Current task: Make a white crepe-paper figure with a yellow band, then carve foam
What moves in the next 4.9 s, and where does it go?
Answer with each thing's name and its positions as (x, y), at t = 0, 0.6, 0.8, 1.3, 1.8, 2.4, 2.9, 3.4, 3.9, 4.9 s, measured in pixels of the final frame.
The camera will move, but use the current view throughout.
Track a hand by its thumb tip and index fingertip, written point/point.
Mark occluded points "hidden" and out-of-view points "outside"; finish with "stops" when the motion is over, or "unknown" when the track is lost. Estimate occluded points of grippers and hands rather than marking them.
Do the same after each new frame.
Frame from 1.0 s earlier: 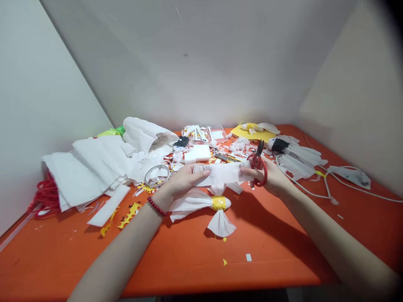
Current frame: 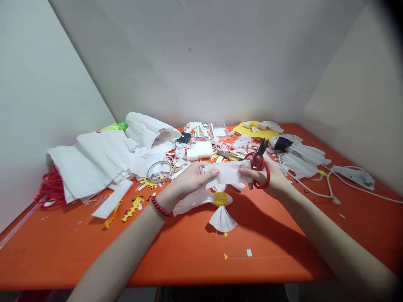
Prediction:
red-handled scissors: (259, 164) (268, 161) (271, 161) (269, 163) (270, 146) (248, 166) (259, 156) (239, 195) stops
white crepe-paper wing piece: (227, 173) (230, 170) (231, 169) (231, 173) (229, 183) (231, 177) (227, 177) (216, 164) (219, 167) (215, 171)
left hand: (222, 172)/(223, 175) (221, 169)/(224, 168) (215, 170)/(221, 167) (224, 174)/(217, 179) (226, 180)/(222, 179) (227, 178)/(225, 182) (221, 175)/(222, 175) (220, 163)/(216, 162) (228, 166)/(222, 161) (229, 168)/(223, 167)
right hand: (239, 171)/(250, 169) (245, 166)/(257, 165) (248, 166)/(260, 165) (248, 171)/(262, 168) (250, 160)/(258, 152) (234, 181)/(233, 171) (242, 159)/(247, 161) (219, 191)/(226, 210) (231, 182)/(230, 203) (222, 189)/(232, 204)

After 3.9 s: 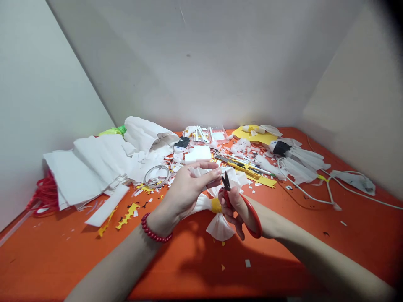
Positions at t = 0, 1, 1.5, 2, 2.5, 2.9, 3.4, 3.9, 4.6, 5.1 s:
red-handled scissors: (238, 202) (235, 201) (236, 200) (239, 196) (241, 192) (254, 177) (250, 177) (246, 186) (244, 199) (244, 199)
white crepe-paper wing piece: (216, 174) (212, 177) (212, 177) (212, 177) (212, 176) (207, 173) (203, 172) (203, 172) (210, 175) (220, 181)
white crepe-paper scrap: hidden hidden hidden hidden hidden (235, 189) (240, 186) (247, 168) (240, 165) (240, 165)
left hand: (225, 172)/(220, 167) (227, 175)/(221, 173) (227, 175)/(222, 172) (228, 176)/(221, 174) (228, 176)/(223, 174) (219, 168)/(219, 169) (214, 171)/(215, 174) (216, 174)/(215, 176) (222, 178)/(217, 189) (230, 189)/(223, 197)
right hand: (227, 190)/(228, 211) (219, 196)/(230, 211) (219, 197)/(233, 217) unknown

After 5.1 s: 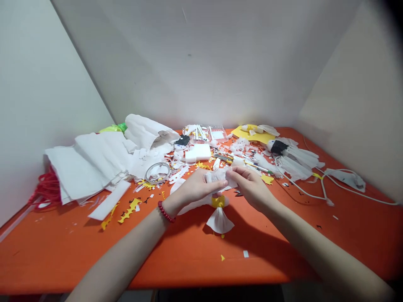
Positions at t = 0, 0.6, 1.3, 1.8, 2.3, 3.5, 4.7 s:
white crepe-paper wing piece: (220, 176) (225, 171) (222, 178) (224, 178) (224, 180) stops
left hand: (230, 184)/(222, 191) (219, 167)/(215, 165) (222, 171)/(221, 169) (224, 171)/(221, 170) (224, 172)/(226, 171) (223, 169)/(225, 173) (228, 175)/(228, 172)
right hand: (228, 171)/(225, 179) (235, 164)/(232, 170) (230, 171)/(237, 170) (229, 171)/(237, 171) (228, 173)/(227, 173) (231, 172)/(234, 171) (230, 174)/(236, 175)

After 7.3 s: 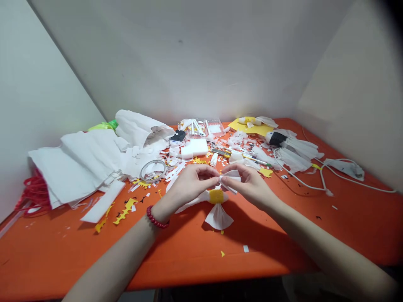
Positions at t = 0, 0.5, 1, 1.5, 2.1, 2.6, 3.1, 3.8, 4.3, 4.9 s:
white crepe-paper figure with yellow band: (216, 196) (216, 196) (216, 196) (216, 196) (216, 196) (216, 196) (216, 197) (215, 201) (213, 178) (215, 178)
white crepe-paper wing piece: (229, 180) (230, 182) (232, 185) (230, 170) (234, 170) (235, 170) (234, 174) (229, 185) (234, 173) (236, 165)
left hand: (222, 180)/(223, 182) (220, 181)/(221, 180) (224, 180)/(226, 180) (221, 173)/(223, 172) (226, 179)/(225, 176) (226, 179)/(226, 177) (212, 186)/(203, 191) (206, 193)/(202, 198) (215, 186)/(214, 179) (215, 187)/(212, 165)
right hand: (222, 178)/(222, 175) (231, 171)/(225, 171) (230, 176)/(226, 178) (227, 177)/(227, 159) (227, 172)/(225, 177) (225, 177)/(225, 178) (224, 184)/(227, 187) (220, 194)/(221, 196) (223, 181)/(224, 185) (225, 172)/(226, 174)

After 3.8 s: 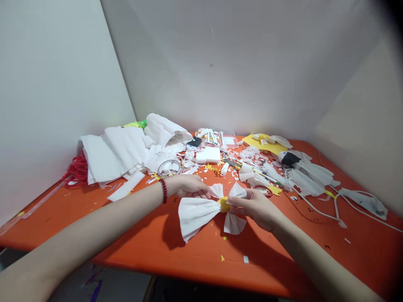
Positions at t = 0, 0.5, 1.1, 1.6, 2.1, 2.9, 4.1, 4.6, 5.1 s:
white crepe-paper figure with yellow band: (223, 204) (225, 182) (225, 183) (226, 184) (227, 184) (228, 185) (217, 179) (218, 176) (224, 180)
white crepe-paper wing piece: (237, 192) (244, 182) (246, 176) (244, 179) (244, 180) (244, 191) (227, 195) (224, 193) (226, 199)
left hand: (216, 195)/(211, 200) (225, 189)/(224, 184) (225, 191)/(224, 171) (227, 194)/(227, 181) (229, 194)/(230, 181) (229, 195)/(228, 179) (214, 183)/(218, 178) (214, 179)/(221, 173) (217, 185)/(226, 180)
right hand: (229, 198)/(229, 202) (233, 187)/(233, 191) (236, 179)/(236, 181) (235, 182)/(234, 182) (234, 181)/(237, 189) (238, 180)/(235, 180) (233, 185)/(235, 185) (231, 192)/(233, 193) (229, 188)/(239, 185)

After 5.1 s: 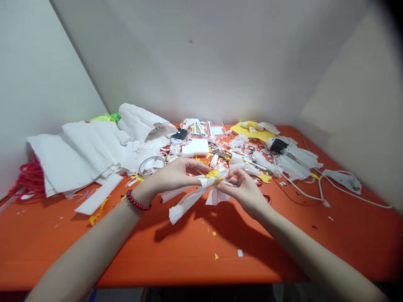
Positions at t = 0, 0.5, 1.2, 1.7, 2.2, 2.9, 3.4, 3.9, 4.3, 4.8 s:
long white foam strip: (100, 195) (100, 195) (100, 195) (100, 195) (100, 195) (109, 190) (118, 191) (123, 191) (115, 205) (115, 205)
left hand: (205, 183)/(215, 175) (207, 185)/(216, 176) (200, 181)/(210, 175) (197, 190)/(198, 174) (168, 167)/(169, 159) (112, 189)/(105, 186) (123, 185)/(116, 184) (124, 183)/(120, 182) (143, 166)/(142, 161) (240, 165)/(237, 156)
right hand: (218, 184)/(229, 179) (220, 184)/(229, 177) (222, 182)/(222, 172) (218, 183)/(218, 177) (235, 170)/(236, 172) (250, 177)/(251, 181) (254, 174)/(255, 179) (255, 166)/(255, 171) (236, 157)/(236, 158) (243, 166)/(237, 161)

